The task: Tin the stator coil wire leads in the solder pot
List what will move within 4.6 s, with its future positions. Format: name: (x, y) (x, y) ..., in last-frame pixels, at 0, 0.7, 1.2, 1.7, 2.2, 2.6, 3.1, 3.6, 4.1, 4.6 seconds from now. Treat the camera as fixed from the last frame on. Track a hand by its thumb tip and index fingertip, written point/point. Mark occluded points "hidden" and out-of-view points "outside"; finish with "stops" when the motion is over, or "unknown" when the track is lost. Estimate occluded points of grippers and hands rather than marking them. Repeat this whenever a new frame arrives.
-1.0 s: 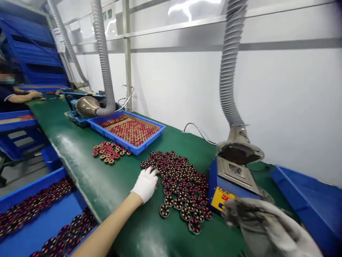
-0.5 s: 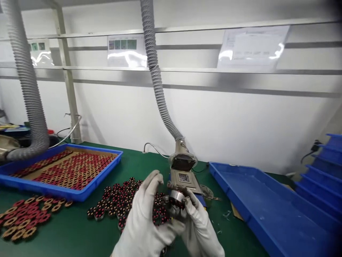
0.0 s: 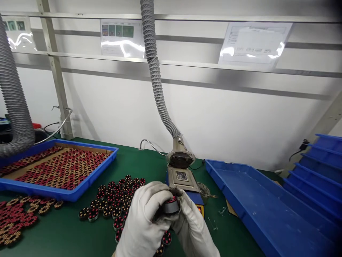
round stator with red coils and metal rim: (170, 205) (172, 212) (174, 207) (167, 205) (159, 208) (162, 205) (168, 201) (163, 210) (168, 212) (166, 208)
left hand: (167, 210)/(171, 196) (172, 220)/(174, 200) (165, 215)/(173, 201) (147, 193)/(155, 192) (147, 195)/(152, 194) (145, 195)/(148, 193) (151, 202)/(154, 187) (140, 192)/(144, 194) (142, 197)/(146, 199) (149, 202)/(157, 202)
right hand: (181, 198)/(175, 188) (175, 225)/(177, 201) (183, 209)/(181, 190) (175, 205)/(168, 193) (166, 203)/(159, 198) (164, 204)/(163, 194) (176, 197)/(164, 196) (171, 206)/(163, 199) (176, 209)/(167, 196) (167, 216)/(171, 194)

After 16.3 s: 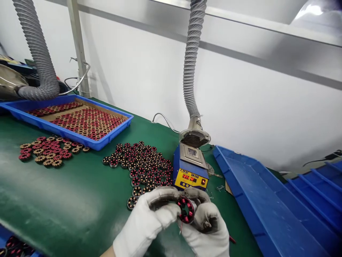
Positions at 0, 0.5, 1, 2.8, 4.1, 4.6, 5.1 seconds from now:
round stator with red coils and metal rim: (185, 210) (186, 218) (184, 220) hidden hidden hidden hidden
left hand: (179, 206)/(181, 195) (162, 191)/(161, 183) (166, 197)/(165, 187) unknown
right hand: (185, 211)/(199, 223) (179, 224)/(191, 214) (174, 231)/(191, 224) unknown

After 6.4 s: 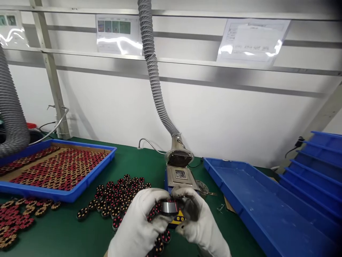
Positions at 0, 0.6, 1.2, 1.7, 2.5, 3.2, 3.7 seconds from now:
round stator with red coils and dark rim: (170, 207) (167, 212) (164, 199) (157, 201) (154, 203) (161, 200) (155, 209)
left hand: (155, 216)/(169, 199) (160, 214)/(168, 204) (155, 205)/(163, 192) (145, 194)/(150, 189) (141, 197)/(146, 196) (159, 216)/(160, 193) (149, 205)/(154, 203)
right hand: (171, 225)/(174, 197) (172, 210)/(172, 200) (165, 199)/(165, 184) (165, 199)/(159, 189) (160, 202)/(158, 189) (171, 196)/(162, 192) (165, 205)/(158, 194)

